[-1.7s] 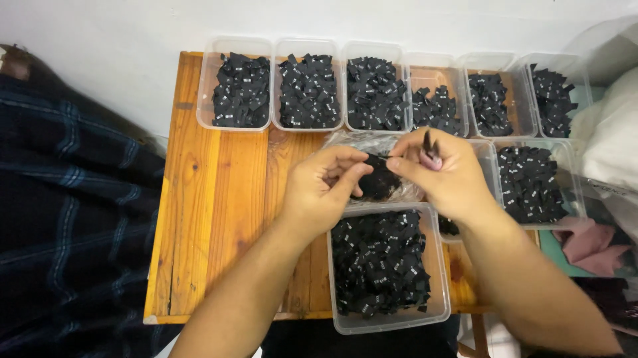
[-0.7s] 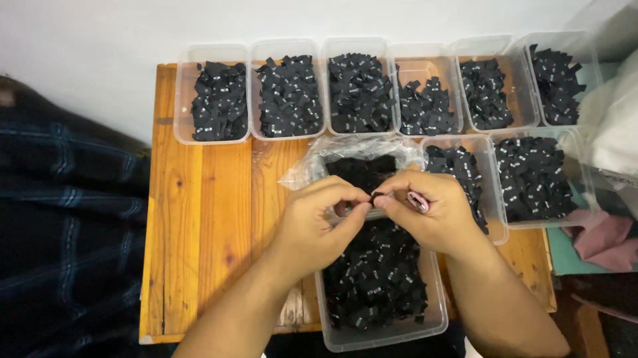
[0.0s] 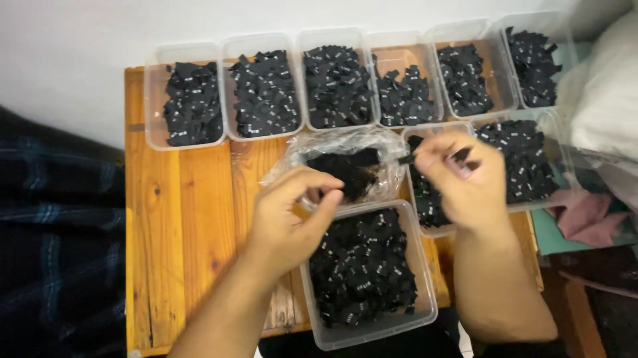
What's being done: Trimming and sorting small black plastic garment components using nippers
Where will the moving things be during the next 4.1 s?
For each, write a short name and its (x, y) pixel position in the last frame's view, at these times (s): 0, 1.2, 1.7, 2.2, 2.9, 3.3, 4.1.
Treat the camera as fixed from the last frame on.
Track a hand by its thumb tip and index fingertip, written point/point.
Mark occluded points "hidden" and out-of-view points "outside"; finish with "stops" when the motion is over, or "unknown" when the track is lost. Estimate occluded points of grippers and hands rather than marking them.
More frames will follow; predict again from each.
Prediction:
pink-handled nippers: (460, 162) (540, 177) (389, 257) (355, 256) (416, 228) (403, 236) (417, 231)
left hand: (337, 190)/(343, 187) (287, 171)/(290, 168) (262, 162)/(266, 158) (270, 171)/(274, 170) (357, 247)/(365, 239) (356, 241)/(358, 220) (354, 233)/(360, 230)
right hand: (414, 154)/(417, 149) (505, 167)/(528, 139) (400, 265)/(375, 243) (351, 267)/(336, 245) (375, 233)/(383, 225) (365, 243)/(370, 183) (370, 231)/(382, 182)

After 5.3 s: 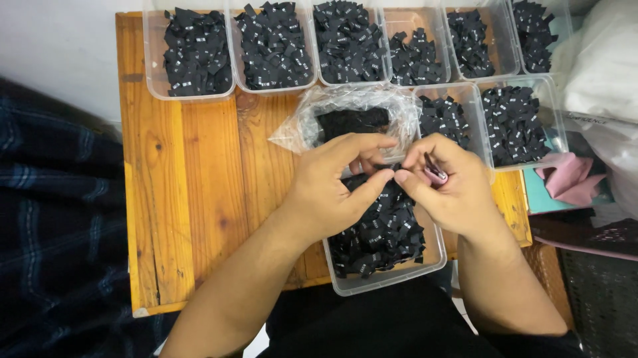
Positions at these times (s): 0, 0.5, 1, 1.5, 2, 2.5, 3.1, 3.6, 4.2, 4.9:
pink-handled nippers: (435, 172) (432, 176) (425, 151) (420, 144) (421, 141) (393, 54) (415, 158) (362, 203) (384, 199) (415, 190)
small black garment label: (396, 168) (387, 163) (380, 153) (377, 147) (375, 149) hidden hidden hidden hidden hidden
small black garment label: hidden hidden hidden hidden hidden hidden hidden hidden (376, 174) (393, 177)
left hand: (389, 173)/(395, 146) (386, 169)/(393, 142) (371, 154)/(371, 127) (378, 154)/(369, 124) (369, 150)/(366, 130) (302, 100)/(304, 95) (310, 104)/(312, 99) (331, 122)/(339, 119) (349, 138)/(356, 135) (392, 188)/(401, 170)
right hand: (398, 174)/(407, 169) (392, 173)/(395, 176) (384, 151)/(384, 148) (382, 146)/(385, 147) (385, 140)/(386, 143) (376, 55)/(377, 65) (387, 159)/(383, 161) (368, 213)/(367, 201) (368, 205)/(366, 196) (382, 196)/(398, 202)

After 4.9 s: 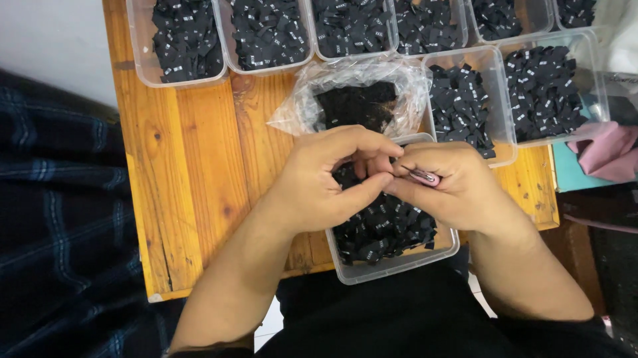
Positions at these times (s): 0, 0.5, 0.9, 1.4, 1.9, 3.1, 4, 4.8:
pink-handled nippers: (420, 175) (441, 167) (440, 164) (440, 166) (450, 157) (422, 141) (415, 153) (416, 156)
small black garment label: (393, 162) (396, 169) (393, 168) (395, 170) (400, 148) (378, 133) (385, 137) (388, 142)
left hand: (390, 175)/(398, 155) (391, 169)/(393, 146) (385, 166)/(391, 147) (393, 170)/(401, 142) (394, 153)/(392, 134) (374, 137)/(374, 134) (379, 141)/(384, 134) (382, 144)/(388, 138)
right hand: (382, 182)/(400, 188) (400, 174)/(402, 168) (398, 170)/(404, 167) (400, 166)/(398, 159) (414, 156)/(406, 149) (399, 149)/(383, 122) (397, 163)/(407, 133) (399, 165)/(401, 138)

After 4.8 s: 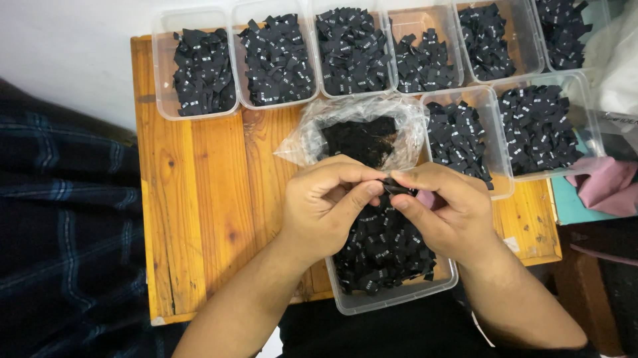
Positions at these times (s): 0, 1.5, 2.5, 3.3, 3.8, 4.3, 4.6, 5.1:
pink-handled nippers: (413, 194) (413, 194) (428, 165) (394, 54) (429, 186) (368, 236) (370, 232) (373, 228)
small black garment label: (385, 182) (386, 182) (382, 168) hidden hidden hidden hidden hidden
left hand: (379, 184)/(384, 178) (378, 185)/(384, 178) (373, 185)/(370, 153) (297, 133)/(296, 121) (296, 134)/(295, 121) (298, 139)/(299, 127) (298, 140)/(299, 128) (300, 142)/(302, 132)
right hand: (396, 201)/(398, 176) (396, 198)/(398, 178) (391, 168)/(394, 168) (376, 66)/(368, 63) (400, 191)/(385, 178) (374, 241)/(369, 223) (381, 235)/(371, 220) (386, 232)/(387, 224)

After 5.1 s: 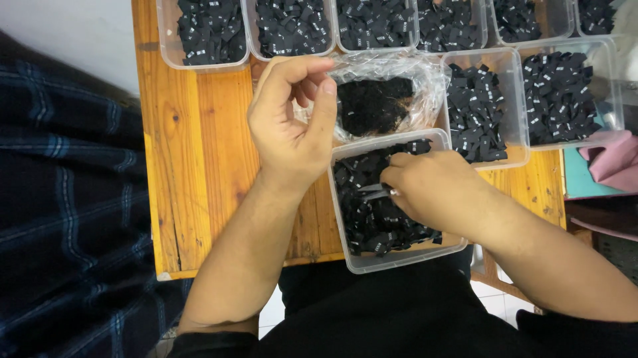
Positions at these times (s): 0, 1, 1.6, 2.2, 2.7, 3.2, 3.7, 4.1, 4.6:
pink-handled nippers: (384, 191) (437, 173) (477, 159) (485, 153) (478, 154) (468, 147) (467, 148) (476, 144) (419, 141)
small black garment label: hidden (409, 166) (419, 147) (426, 149) (421, 147) (418, 143) (415, 143) (417, 138) (402, 128)
left hand: (326, 79)/(328, 67) (405, 166)/(405, 172) (410, 150)/(412, 150) (413, 151)/(417, 142) (415, 151)/(421, 134) (413, 144)/(419, 137) (416, 150)/(421, 130) (412, 142)/(417, 131) (397, 131)/(398, 126)
right hand: (397, 195)/(399, 187) (401, 186)/(408, 177) (425, 159)/(429, 147) (438, 150)/(434, 151) (431, 149)/(431, 149) (425, 146)/(427, 144) (424, 144)/(422, 147) (431, 137)/(429, 137) (421, 152)/(401, 146)

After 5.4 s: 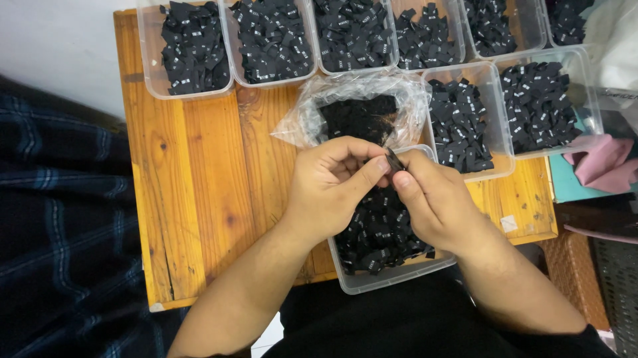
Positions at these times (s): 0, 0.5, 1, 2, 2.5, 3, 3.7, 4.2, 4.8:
pink-handled nippers: (398, 166) (394, 163) (389, 159) (431, 164) (425, 166) (427, 173) (438, 166) (415, 177) (401, 168)
small black garment label: (386, 154) (384, 151) (381, 148) (388, 160) (391, 161) (393, 164) (399, 160) (379, 159) (382, 152)
left hand: (387, 162)/(388, 158) (384, 157)/(386, 154) (375, 150)/(380, 148) (389, 164)/(389, 134) (390, 163)/(387, 136) (388, 165)/(389, 133) (395, 168)/(395, 154) (370, 154)/(373, 148) (377, 148)/(382, 135)
right hand: (399, 176)/(387, 171) (398, 166)/(389, 177) (392, 156)/(391, 179) (401, 163)/(401, 158) (398, 166)/(398, 164) (395, 175)/(396, 173) (404, 164)/(405, 162) (394, 183)/(393, 171) (400, 169)/(383, 170)

